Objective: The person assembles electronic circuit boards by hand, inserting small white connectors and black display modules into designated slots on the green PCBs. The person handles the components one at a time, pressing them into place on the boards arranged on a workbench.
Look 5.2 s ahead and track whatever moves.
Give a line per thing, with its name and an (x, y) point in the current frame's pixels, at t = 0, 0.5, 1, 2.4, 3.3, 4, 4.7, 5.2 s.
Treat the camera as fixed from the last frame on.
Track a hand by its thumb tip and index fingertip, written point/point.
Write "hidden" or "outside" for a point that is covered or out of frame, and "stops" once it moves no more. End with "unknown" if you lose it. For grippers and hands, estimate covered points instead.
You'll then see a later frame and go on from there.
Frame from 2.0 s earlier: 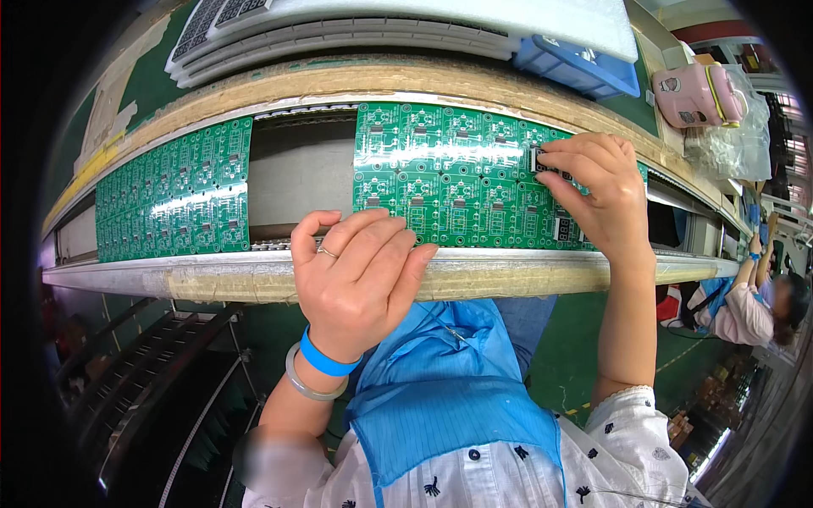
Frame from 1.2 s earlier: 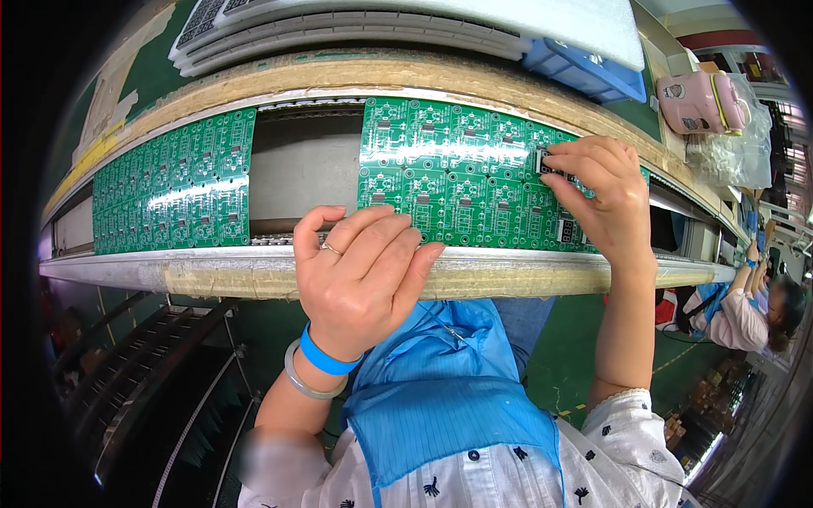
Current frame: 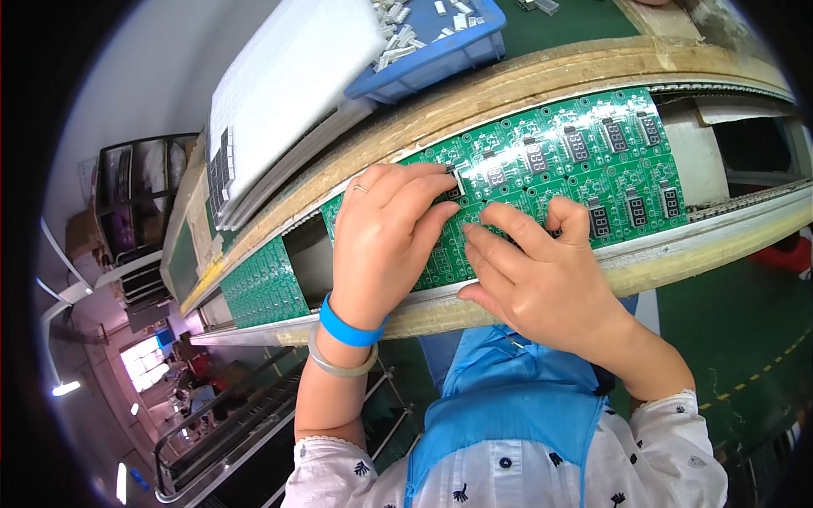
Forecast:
black seven-segment display module: (494, 170) (494, 170) (494, 170) (472, 179) (477, 173) (491, 171) stops
left hand: (447, 206)/(447, 185) (444, 204)/(449, 187) (442, 203)/(450, 188) (430, 240)/(432, 224) (426, 245)/(430, 230) (430, 237)/(428, 223) (443, 204)/(447, 187) (441, 203)/(447, 189)
right hand: (474, 293)/(482, 256) (479, 295)/(486, 262) (477, 294)/(485, 261) (491, 193)/(470, 179) (493, 185)/(469, 175) (493, 191)/(482, 179) (481, 287)/(487, 248) (482, 288)/(487, 252)

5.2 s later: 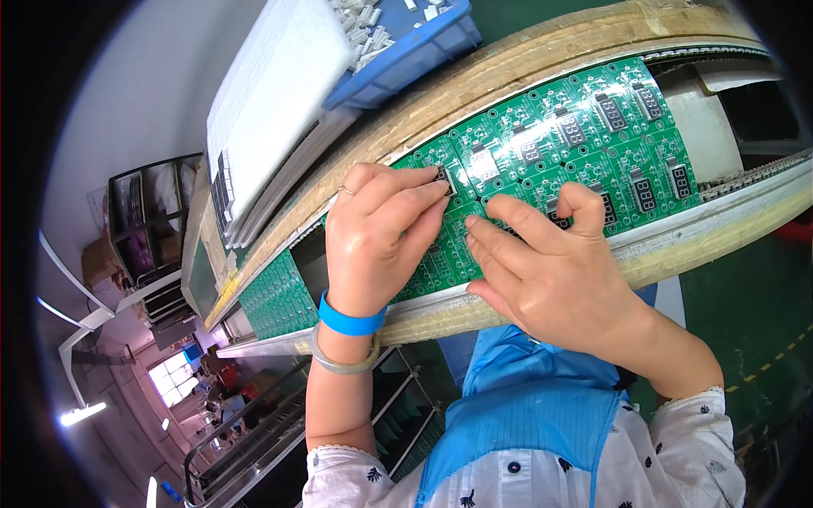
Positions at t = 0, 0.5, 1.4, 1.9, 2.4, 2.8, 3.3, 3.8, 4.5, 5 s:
white foam sheet with black displays: (273, 108) (273, 108) (273, 108) (273, 108) (273, 108) (260, 111) (281, 99) (290, 105) (390, 207) (423, 317)
black seven-segment display module: hidden hidden hidden hidden hidden hidden hidden (240, 150) (238, 207) (329, 329)
left hand: (437, 204)/(440, 189) (436, 204)/(439, 189) (431, 205)/(435, 188) (437, 206)/(443, 191) (306, 150)/(346, 135) (263, 167)/(309, 142) (244, 203)/(269, 192) (252, 203)/(262, 196) (240, 240)/(240, 213) (332, 331)/(322, 304)
right hand: (487, 288)/(488, 250) (488, 290)/(488, 253) (489, 281)/(492, 262) (493, 281)/(496, 262) (468, 262)/(447, 242) (303, 106)/(283, 108) (236, 125)/(230, 131) (242, 137)/(231, 149) (246, 208)/(234, 197) (353, 336)/(326, 324)

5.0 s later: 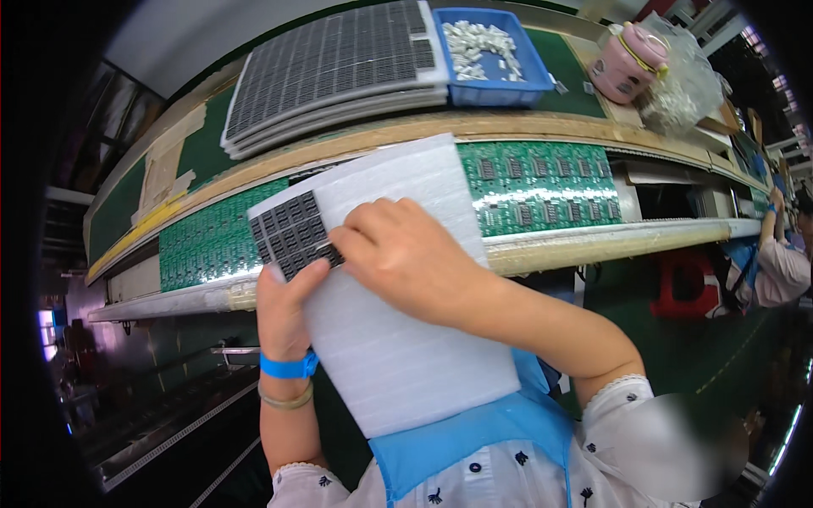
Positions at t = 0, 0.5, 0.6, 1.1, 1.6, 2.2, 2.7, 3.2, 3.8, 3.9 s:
white foam sheet with black displays: (396, 290) (401, 308) (389, 295) (368, 281) (370, 277) (372, 278) (370, 279) (380, 289) (407, 311) (407, 310)
black seven-segment display module: (333, 253) (393, 282) (482, 209) (508, 215) (505, 216) (503, 217) (502, 216) stops
left hand: (325, 262)/(321, 234) (328, 302)/(321, 269) (312, 295)/(303, 262) (279, 302)/(271, 277) (273, 312)/(265, 282) (275, 313)/(268, 282) (282, 308)/(275, 279) (322, 291)/(311, 265) (365, 281)/(363, 242) (366, 274)/(365, 238)
right hand: (362, 264)/(345, 239) (411, 294)/(396, 260) (477, 239)/(469, 195) (520, 229)/(511, 202) (518, 230)/(509, 206) (519, 230)/(509, 205) (516, 228)/(508, 206) (496, 218)/(487, 194) (389, 258)/(369, 230) (389, 255)/(371, 229)

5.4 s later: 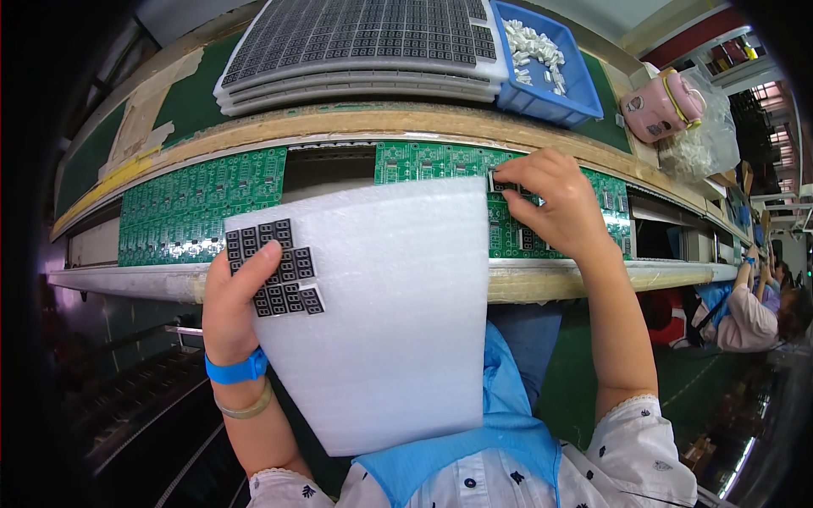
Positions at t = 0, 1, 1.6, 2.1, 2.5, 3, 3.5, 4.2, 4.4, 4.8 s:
white foam sheet with black displays: (381, 311) (376, 300) (375, 299) (375, 299) (375, 297) (375, 296) (374, 291) (511, 320) (555, 314) (577, 307)
left hand: (269, 245)/(284, 232) (248, 248)/(267, 225) stops
right hand: (512, 195)/(504, 179) (510, 191)/(504, 177) (509, 192)/(505, 176) (510, 189)/(505, 175) (509, 192)/(506, 178) (508, 192)/(505, 180) (505, 192)/(504, 177) (506, 335)/(525, 290) (512, 318)/(539, 263) (542, 306)/(565, 275)

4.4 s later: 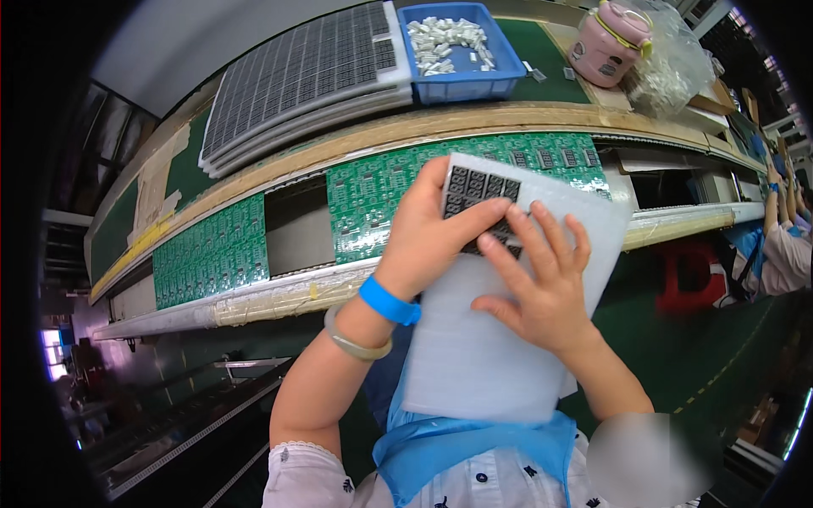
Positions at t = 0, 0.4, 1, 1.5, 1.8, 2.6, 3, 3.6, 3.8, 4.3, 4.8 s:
white foam sheet with black displays: (514, 290) (551, 280) (551, 261) (551, 259) stops
black seven-segment display module: (431, 170) (431, 170) (428, 175) (427, 175) (426, 175) (421, 179) (421, 179) (418, 178) (417, 180) (421, 179) (425, 178)
left hand: (503, 204)/(485, 175) (547, 236)/(528, 194) (418, 195)/(423, 168) (414, 195)/(423, 175) (413, 193)/(420, 175) (407, 198)/(414, 177) (409, 200)/(415, 178) (404, 197)/(413, 176) (402, 197)/(411, 177) (408, 196)/(417, 178) (413, 192)/(423, 175)
right hand: (478, 301)/(486, 241) (521, 285)/(537, 248) (521, 293)/(522, 261) stops

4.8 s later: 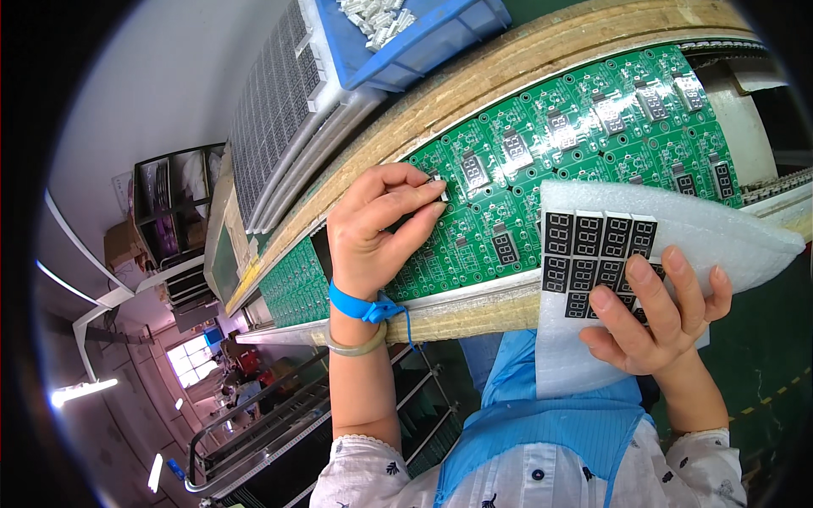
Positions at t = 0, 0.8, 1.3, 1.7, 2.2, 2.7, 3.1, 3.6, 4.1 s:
white foam sheet with black displays: (631, 277) (634, 284) (636, 289) (645, 304) (648, 298) (641, 281) (619, 214) (279, 42) (316, 54)
black seven-segment display module: (438, 190) (437, 190) (432, 193) (423, 197) (432, 191) stops
left hand: (436, 206)/(437, 185) (436, 206)/(434, 185) (434, 213)/(432, 190) (428, 223)/(408, 191) (558, 275)/(519, 193) (589, 283)/(543, 179) (452, 255)/(415, 177) (228, 171)/(237, 160) (260, 156)/(275, 144)

